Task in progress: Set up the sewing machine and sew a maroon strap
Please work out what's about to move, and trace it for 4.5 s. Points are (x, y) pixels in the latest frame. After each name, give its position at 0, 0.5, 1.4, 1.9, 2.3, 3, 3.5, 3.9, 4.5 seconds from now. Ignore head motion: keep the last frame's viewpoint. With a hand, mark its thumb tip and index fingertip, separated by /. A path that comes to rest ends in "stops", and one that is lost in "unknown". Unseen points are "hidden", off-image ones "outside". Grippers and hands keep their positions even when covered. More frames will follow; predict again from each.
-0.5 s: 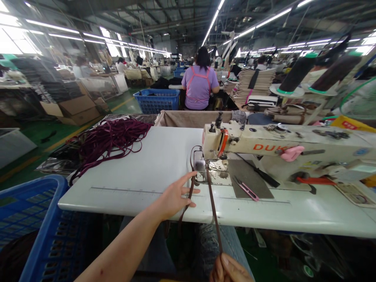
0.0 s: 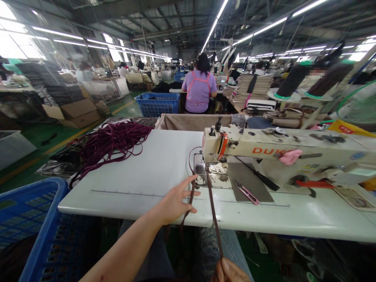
long dark maroon-brown strap: hidden (217, 226) (214, 234) (216, 229) (215, 226) (228, 251) (231, 251) (231, 248) (230, 247)
left hand: (192, 208)/(198, 176) (200, 210)/(201, 201) (195, 220)/(189, 223) (196, 211)/(190, 215) (195, 210)/(189, 214) (220, 271)/(216, 272) (223, 275)/(222, 262) (224, 274)/(225, 248) (221, 272)/(224, 250)

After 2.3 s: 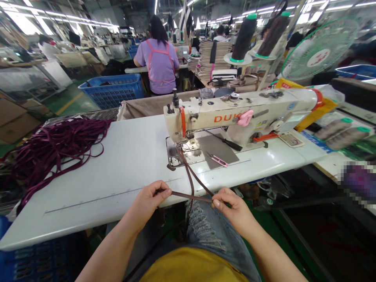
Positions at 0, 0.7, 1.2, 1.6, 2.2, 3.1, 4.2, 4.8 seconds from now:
long dark maroon-brown strap: (193, 197) (207, 211) (209, 210) (209, 208) (208, 207) (200, 198) (199, 193) (195, 186)
left hand: (172, 190)/(168, 195) (203, 228)/(200, 230) (204, 231)/(204, 221) (205, 229)/(206, 209) (202, 229)/(205, 211) (204, 196)/(202, 184) (206, 199)/(200, 179) (201, 185)/(188, 165)
right hand: (213, 198)/(212, 206) (212, 199)/(215, 201) (213, 195)/(213, 183) (214, 192)/(214, 183) (214, 190)/(214, 181) (201, 219)/(205, 214) (200, 221)/(203, 221) (195, 222)/(201, 223)

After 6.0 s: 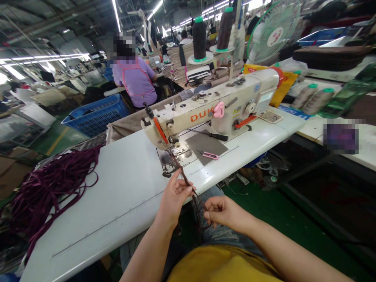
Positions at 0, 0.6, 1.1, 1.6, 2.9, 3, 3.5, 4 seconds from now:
long dark maroon-brown strap: (194, 193) (194, 191) (193, 192) (195, 196) (190, 198) stops
left hand: (193, 185)/(181, 169) (194, 185)/(181, 171) (190, 182)/(182, 174) (200, 191)/(194, 182) (170, 180)/(171, 184) (170, 180)/(171, 184) (169, 181)/(170, 185) (164, 181)/(164, 186)
right hand: (202, 215)/(206, 216) (205, 213)/(204, 222) (204, 222)/(208, 227) (208, 233)/(212, 231) (204, 208)/(203, 211) stops

